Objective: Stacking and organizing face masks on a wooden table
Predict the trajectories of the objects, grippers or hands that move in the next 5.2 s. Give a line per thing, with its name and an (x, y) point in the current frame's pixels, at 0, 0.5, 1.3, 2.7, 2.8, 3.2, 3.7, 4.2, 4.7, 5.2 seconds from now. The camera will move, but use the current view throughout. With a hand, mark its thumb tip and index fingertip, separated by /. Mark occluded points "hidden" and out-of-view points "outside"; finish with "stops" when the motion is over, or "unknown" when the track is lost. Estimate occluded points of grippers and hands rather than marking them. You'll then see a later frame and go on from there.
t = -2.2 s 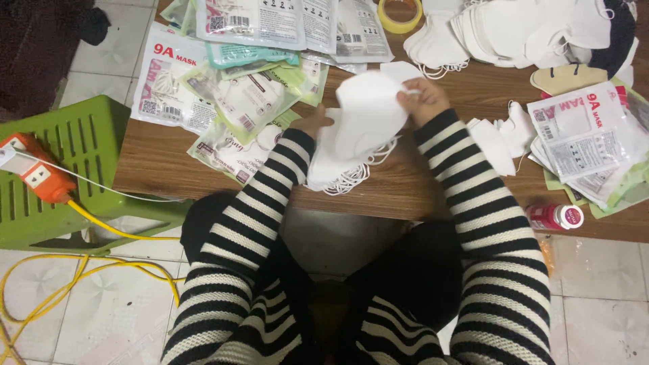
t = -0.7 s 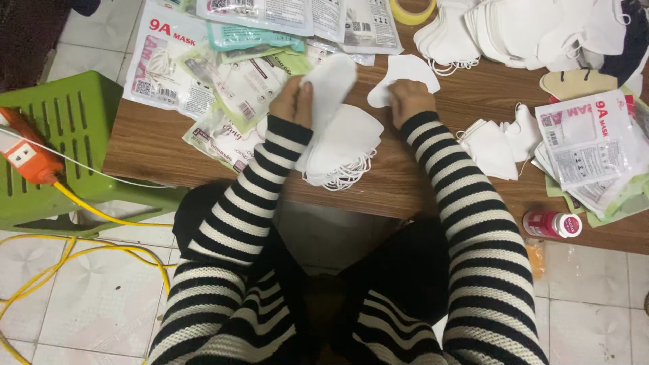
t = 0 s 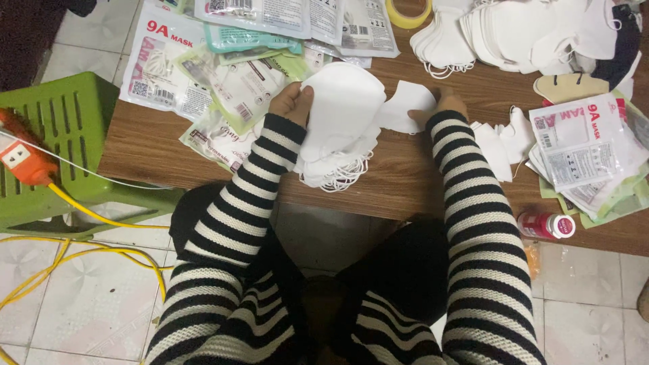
stack of white face masks: (342, 104) (325, 89) (339, 111) (297, 68) (296, 66) (301, 73) (324, 93) (329, 101) (332, 106) (348, 130)
white folded face mask: (406, 106) (419, 77) (352, 101) hidden hidden hidden hidden hidden hidden hidden
pile of white face masks: (337, 160) (337, 160) (337, 160) (434, 90) (443, 102) stops
small bunch of white face masks: hidden hidden hidden (349, 134) (349, 134) (338, 152) (414, 119) (413, 118) hidden hidden
white folded face mask: hidden hidden hidden hidden hidden hidden hidden (423, 98) (367, 130) (352, 130)
left hand: (304, 89)/(310, 90) (299, 79)/(308, 79) (326, 97)/(330, 104) (269, 59)/(275, 50) (265, 57)/(271, 49) (273, 60)/(278, 55) (294, 80)/(300, 81) (309, 84)/(314, 84) (320, 96)/(324, 94) (342, 109)/(344, 104)
right hand: (412, 108)/(440, 91) (430, 84)/(445, 72) (351, 108)/(368, 87) (389, 97)/(390, 87) (351, 124)/(361, 93) (343, 147)/(351, 122) (434, 113)/(450, 81) (434, 109)/(442, 97) (385, 120)/(386, 110) (361, 120)/(365, 114)

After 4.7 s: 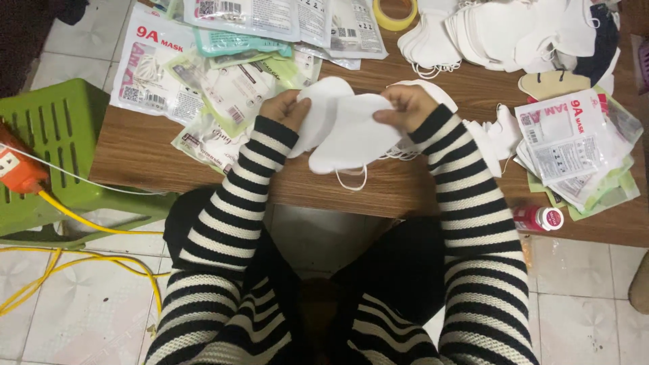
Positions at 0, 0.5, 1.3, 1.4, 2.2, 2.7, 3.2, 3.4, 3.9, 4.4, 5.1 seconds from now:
stack of white face masks: (318, 109) (335, 132) (333, 122) (333, 122) (332, 120) (317, 105) (327, 121) (332, 128) (318, 109) (323, 112) (313, 102)
small bunch of white face masks: hidden hidden (389, 133) (389, 133) (389, 133) (389, 133) (389, 133) (389, 133) (366, 138) (387, 122) (394, 133)
white folded face mask: (353, 132) (339, 132) hidden hidden hidden hidden hidden hidden hidden hidden hidden
white folded face mask: hidden hidden hidden hidden (415, 99) (429, 55) (347, 117) (336, 128) hidden hidden hidden
white folded face mask: hidden hidden hidden hidden hidden hidden hidden hidden hidden (409, 97) (398, 84)
left hand: (306, 100)/(310, 97) (329, 112)/(330, 107) (315, 102)/(318, 98) (315, 103)/(319, 99) (314, 103)/(317, 99) (301, 98)/(303, 92) (314, 101)/(315, 100) (322, 106)/(323, 104) (301, 93)/(304, 89) (306, 93)/(309, 89) (301, 96)/(301, 89)
right hand: (370, 122)/(371, 112) (348, 122)/(351, 117) (413, 106)/(445, 81) (412, 109)/(442, 81) (434, 86)/(440, 78) (452, 56)/(450, 57) (365, 89)/(373, 81) (350, 101)/(355, 95) (373, 141)/(385, 99) (425, 98)/(435, 74) (425, 72)/(432, 69)

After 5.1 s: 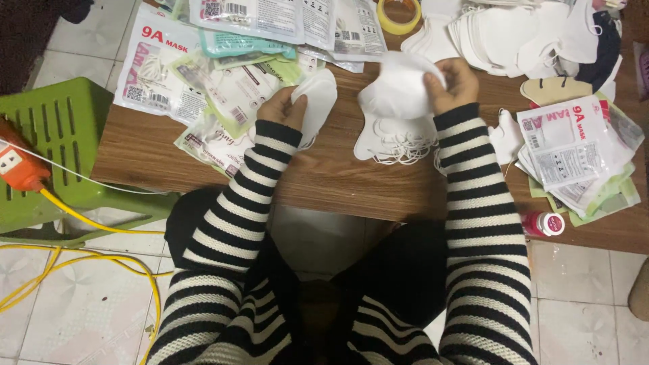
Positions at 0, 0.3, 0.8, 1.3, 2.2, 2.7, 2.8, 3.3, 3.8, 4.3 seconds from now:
stack of white face masks: (315, 103) (320, 115) (339, 128) (335, 124) (341, 135) (337, 123) (329, 116) (332, 120) (324, 117) (319, 114)
white folded face mask: (400, 86) (362, 113) (341, 128) hidden hidden hidden hidden hidden hidden hidden
white folded face mask: hidden hidden hidden hidden hidden hidden hidden hidden (410, 106) (403, 90)
left hand: (303, 97)/(303, 90) (310, 101)/(312, 97) (326, 111)/(325, 106) (323, 105)/(320, 101) (332, 114)/(333, 105) (327, 119)/(336, 113) (315, 111)/(327, 107) (320, 115)/(328, 104) (320, 111)/(323, 106) (319, 106)/(317, 95)
right hand: (427, 75)/(434, 72) (381, 97)/(386, 85) (359, 109)/(361, 95) (358, 104)/(366, 96) (352, 132)/(358, 109) (394, 88)/(391, 89) (420, 90)/(425, 86) (414, 113)/(448, 84) (415, 110)/(443, 89) (423, 80)/(431, 74)

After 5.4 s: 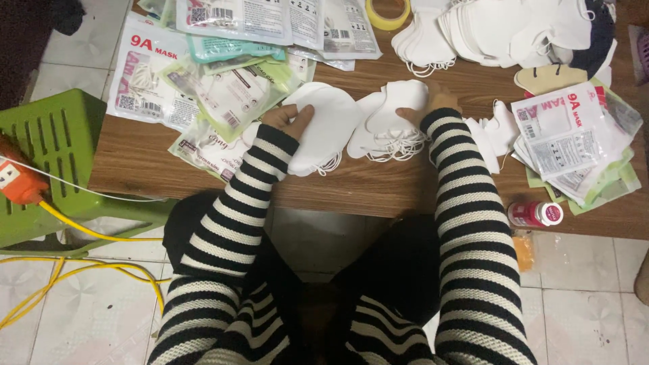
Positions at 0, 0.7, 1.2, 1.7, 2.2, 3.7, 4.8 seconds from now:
stack of white face masks: (322, 126) (308, 116) (323, 128) (327, 130) (330, 128) (310, 110) (291, 107)
small bunch of white face masks: (379, 128) (379, 128) hidden hidden hidden (373, 116) (370, 112)
white folded face mask: (398, 106) (393, 90) (343, 120) (335, 129) (336, 128) hidden hidden
left hand: (307, 109)/(309, 114) (299, 102)/(298, 121) (307, 109)/(311, 116) (308, 111)/(313, 120) (301, 108)/(302, 114) (283, 88)/(287, 89) (277, 93)/(269, 117)
right hand: (398, 111)/(427, 85) (411, 76)/(418, 74) (359, 99)/(360, 80) (350, 104)/(349, 93) (358, 97)/(358, 94) (383, 137)/(391, 95) (419, 68)/(422, 70)

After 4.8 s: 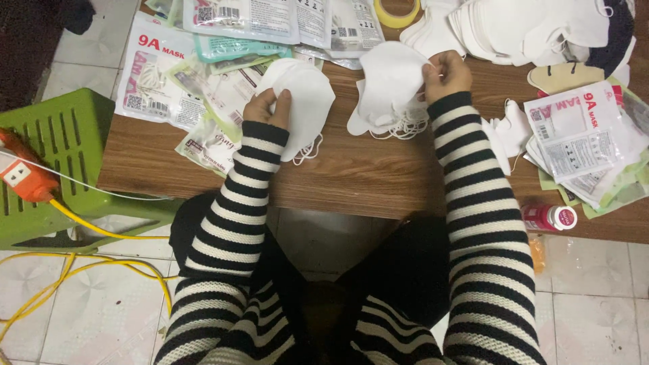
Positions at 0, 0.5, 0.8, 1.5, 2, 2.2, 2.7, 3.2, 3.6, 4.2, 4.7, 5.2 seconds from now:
stack of white face masks: (299, 104) (362, 109) (390, 109) (338, 120) (287, 115) (346, 111) (382, 135) (359, 125) (348, 125) (326, 151) stops
small bunch of white face masks: (380, 114) (380, 114) (380, 114) (393, 83) (346, 109) hidden hidden hidden hidden hidden hidden hidden
white folded face mask: (390, 79) (336, 109) hidden hidden hidden hidden hidden hidden hidden hidden hidden hidden
white folded face mask: hidden hidden hidden hidden hidden hidden hidden (417, 82) (425, 73) (339, 106) (309, 94) (303, 93)
left hand: (285, 90)/(277, 114) (309, 96)/(311, 98) (310, 101)/(311, 100) (312, 115)/(324, 111) (319, 100)/(320, 106) (316, 103)/(324, 105) (329, 118)/(333, 120) (320, 107)/(322, 105) (316, 100)/(320, 97) (311, 95)/(316, 97) (286, 85)/(294, 84) (273, 81)/(283, 79)
right hand: (430, 65)/(433, 67) (369, 92)/(372, 88) (380, 86)/(386, 85) (410, 72)/(415, 74) (363, 101)/(367, 96) (365, 97)/(369, 95) (408, 104)/(450, 69) (436, 74)/(477, 53) (460, 62)/(465, 57) (366, 98)/(373, 96) (362, 102)/(374, 85) (340, 128)/(355, 93)

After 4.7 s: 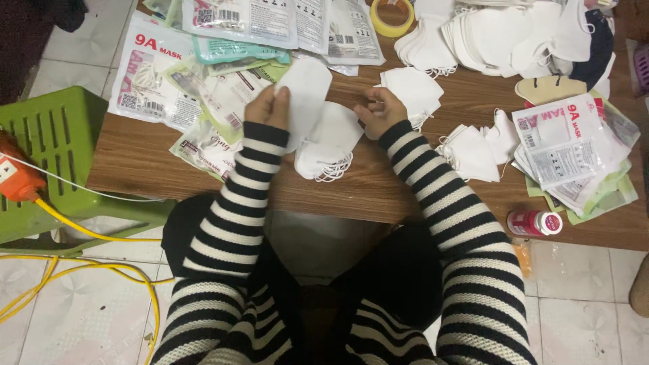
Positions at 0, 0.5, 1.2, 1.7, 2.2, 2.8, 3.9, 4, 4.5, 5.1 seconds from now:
white folded face mask: (302, 99) (297, 98) (283, 87) (322, 118) (328, 113) (298, 96) stops
white folded face mask: hidden (330, 124) (350, 102) (330, 118) (332, 113) hidden hidden hidden hidden hidden
small bunch of white face masks: hidden hidden hidden hidden hidden (332, 129) (377, 115) (377, 115) (374, 119) (367, 108)
left hand: (280, 90)/(288, 89) (268, 86)/(277, 84) (266, 81)/(274, 77) (299, 105)/(304, 104) (294, 98)/(303, 105) (271, 86)/(277, 81) (273, 85)/(279, 81) (274, 86)/(279, 82) (276, 85)/(282, 80) (281, 90)/(286, 88)
right hand: (354, 108)/(366, 92) (332, 134)/(348, 100) (379, 84)/(383, 79) (349, 104)/(354, 99) (359, 97)/(363, 95) (334, 132)/(345, 103) (405, 99)/(408, 88) (406, 100)/(409, 90) (396, 108)/(406, 100) (385, 92)/(388, 75)

